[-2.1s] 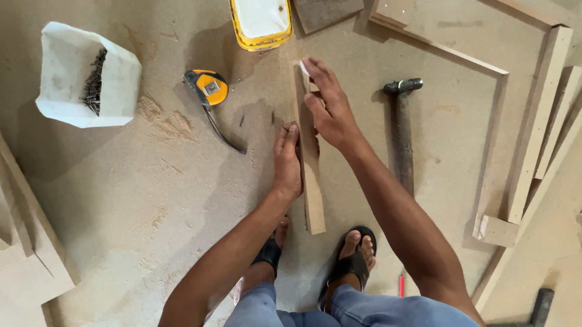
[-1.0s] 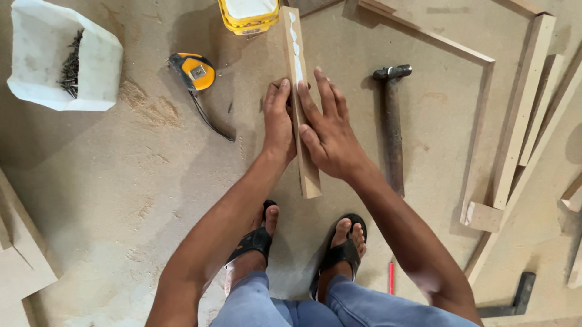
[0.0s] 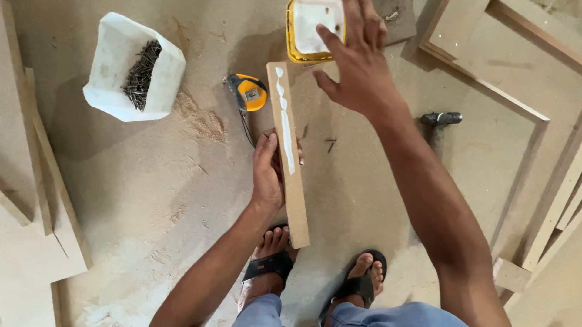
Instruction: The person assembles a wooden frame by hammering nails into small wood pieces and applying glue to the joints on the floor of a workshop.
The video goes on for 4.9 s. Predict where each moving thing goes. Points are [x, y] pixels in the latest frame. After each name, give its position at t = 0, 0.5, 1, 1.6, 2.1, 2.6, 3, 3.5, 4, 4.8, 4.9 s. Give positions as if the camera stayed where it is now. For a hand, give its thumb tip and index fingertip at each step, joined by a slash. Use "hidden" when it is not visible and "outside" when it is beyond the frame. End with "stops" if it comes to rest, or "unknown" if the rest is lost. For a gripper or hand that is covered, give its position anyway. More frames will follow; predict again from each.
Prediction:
narrow wooden strip with nails: [288, 154] [304, 134] [332, 101] [296, 94] [268, 121] [271, 106] [274, 88] [263, 81] [334, 69] [317, 74] [317, 74]
left hand: [272, 135]/[285, 132] [286, 115]/[299, 113] [314, 72]/[324, 75] [273, 65]/[285, 67] [249, 102]/[261, 98] [246, 85]/[263, 81] [245, 59]/[265, 57] [239, 56]/[255, 54] [326, 58]/[332, 56] [308, 63]/[316, 62] [308, 64]/[317, 63]
right hand: [320, 73]/[324, 26] [345, 116]/[336, 78] [347, 168]/[344, 123] [335, 157]/[343, 122] [312, 76]/[329, 23] [319, 137]/[308, 97] [314, 188]/[304, 143] [355, 206]/[356, 175] [489, 111]/[533, 106] [458, 105]/[509, 92] [456, 105]/[506, 90]

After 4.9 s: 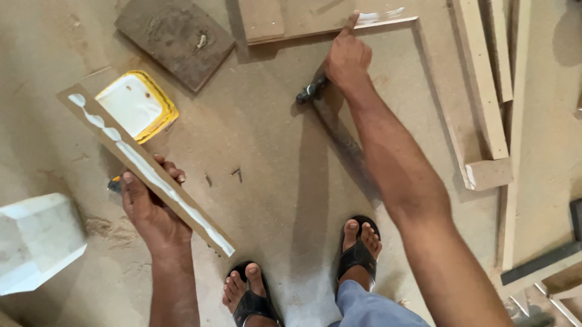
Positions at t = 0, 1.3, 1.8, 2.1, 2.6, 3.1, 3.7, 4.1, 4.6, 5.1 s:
narrow wooden strip with nails: [147, 171] [304, 108] [479, 72] [426, 8] outside outside outside outside outside outside
ball-peen hammer: [338, 136] [338, 136] [338, 136] [338, 136] [338, 136] [338, 136] [338, 136] [338, 136] [338, 136] [313, 121]
left hand: [123, 177]/[143, 160] [231, 113]/[229, 107] [380, 69]/[362, 71] [350, 71]/[342, 61] [264, 55]/[247, 6] [262, 52]/[256, 21] [260, 47]/[255, 23] [260, 46]/[255, 17] [259, 41]/[253, 18] [264, 44]/[254, 18]
right hand: [335, 57]/[362, 14] [331, 119]/[332, 87] [401, 96]/[411, 66] [418, 57]/[417, 28] [345, 24]/[332, 9] [343, 29]/[327, 10] [341, 27]/[325, 9] [340, 29]/[324, 8] [336, 32]/[328, 2] [316, 139]/[325, 120]

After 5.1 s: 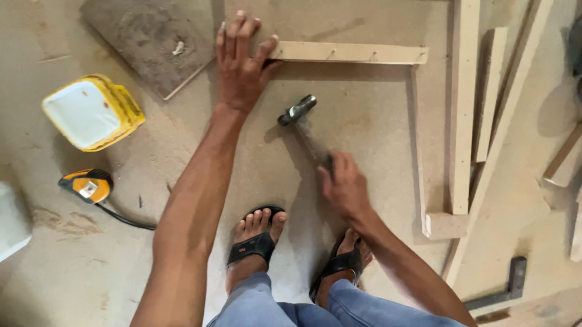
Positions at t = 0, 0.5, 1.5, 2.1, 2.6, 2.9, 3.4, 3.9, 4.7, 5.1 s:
narrow wooden strip with nails: [346, 53] [335, 55] [336, 49] [350, 40] [350, 40] [350, 40] [350, 40] [350, 40] [413, 41] [424, 37]
ball-peen hammer: [319, 154] [332, 83] [321, 93] [323, 75] [351, 79] [309, 84] [343, 90] [371, 109] [408, 128] [414, 148]
left hand: [280, 63]/[274, 39] [279, 63]/[272, 38] [275, 58]/[271, 36] [279, 58]/[258, 11] [279, 53]/[256, 5] [271, 53]/[258, 6] [277, 54]/[257, 6] [275, 56]/[255, 8] [327, 77]/[340, 47] [351, 62]/[361, 26]
right hand: [320, 169]/[331, 152] [329, 126]/[345, 83] [330, 114]/[345, 74] [330, 113]/[345, 71] [338, 123]/[349, 90] [321, 114]/[323, 78] [331, 117]/[343, 91] [341, 125]/[364, 98] [404, 141]/[425, 126] [422, 157]/[437, 144]

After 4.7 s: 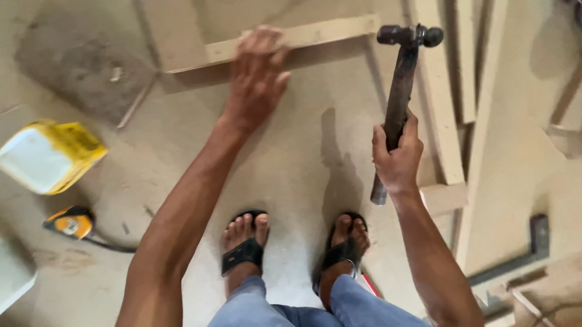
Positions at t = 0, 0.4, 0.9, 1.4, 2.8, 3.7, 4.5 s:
narrow wooden strip with nails: [293, 38] [319, 26] [321, 31] [299, 37] [282, 35] stops
ball-peen hammer: [397, 104] [420, 119] [385, 109] [377, 87] [369, 68] [367, 67] [383, 87]
left hand: [283, 74]/[281, 43] [306, 52]/[301, 13] [304, 48]/[299, 20] [310, 50]/[293, 11] [311, 49]/[294, 17] [310, 49]/[294, 17] [313, 53]/[292, 21]
right hand: [375, 126]/[395, 106] [399, 140]/[414, 122] [371, 130]/[389, 106] [366, 115]/[378, 100] [364, 88]/[373, 84] [357, 85]/[369, 84] [360, 111]/[362, 114]

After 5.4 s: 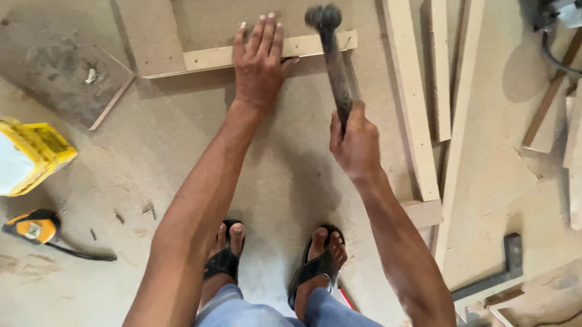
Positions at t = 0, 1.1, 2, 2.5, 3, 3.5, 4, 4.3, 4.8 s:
ball-peen hammer: [341, 89] [389, 105] [449, 95] [396, 90] [401, 85] [475, 98] [404, 99] [457, 122] [373, 93]
left hand: [297, 60]/[279, 24] [341, 55]/[321, 11] [349, 53]/[318, 5] [351, 49]/outside [349, 48]/outside [338, 52]/outside [324, 55]/outside [324, 54]/outside [323, 56]/[320, 0]
right hand: [336, 113]/[348, 109] [375, 127]/[383, 125] [417, 122]/[432, 119] [388, 114]/[396, 111] [388, 119]/[398, 113] [405, 130]/[410, 128] [381, 116]/[387, 119] [386, 123]/[389, 126] [374, 117]/[384, 112]

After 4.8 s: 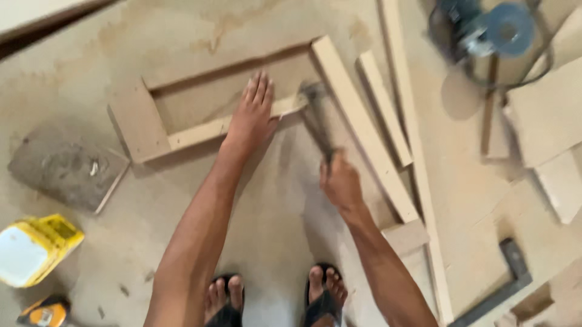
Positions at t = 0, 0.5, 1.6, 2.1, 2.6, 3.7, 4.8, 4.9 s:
narrow wooden strip with nails: [240, 124] [262, 121] [250, 114] stops
ball-peen hammer: [325, 141] [354, 100] [282, 142] [300, 141] [322, 162] [271, 145] [254, 157] [256, 154]
left hand: [282, 120]/[270, 82] [244, 134]/[224, 103] [227, 161]/[225, 140] [228, 160]/[226, 143] [225, 163]/[225, 144] [226, 156]/[225, 136] [169, 189]/[121, 188] [125, 164]/[61, 183]
right hand: [330, 159]/[338, 154] [353, 125]/[362, 117] [286, 170]/[296, 168] [286, 181]/[294, 182] [287, 181]/[295, 180] [274, 165]/[282, 160] [264, 180]/[274, 162] [265, 179]/[276, 160]

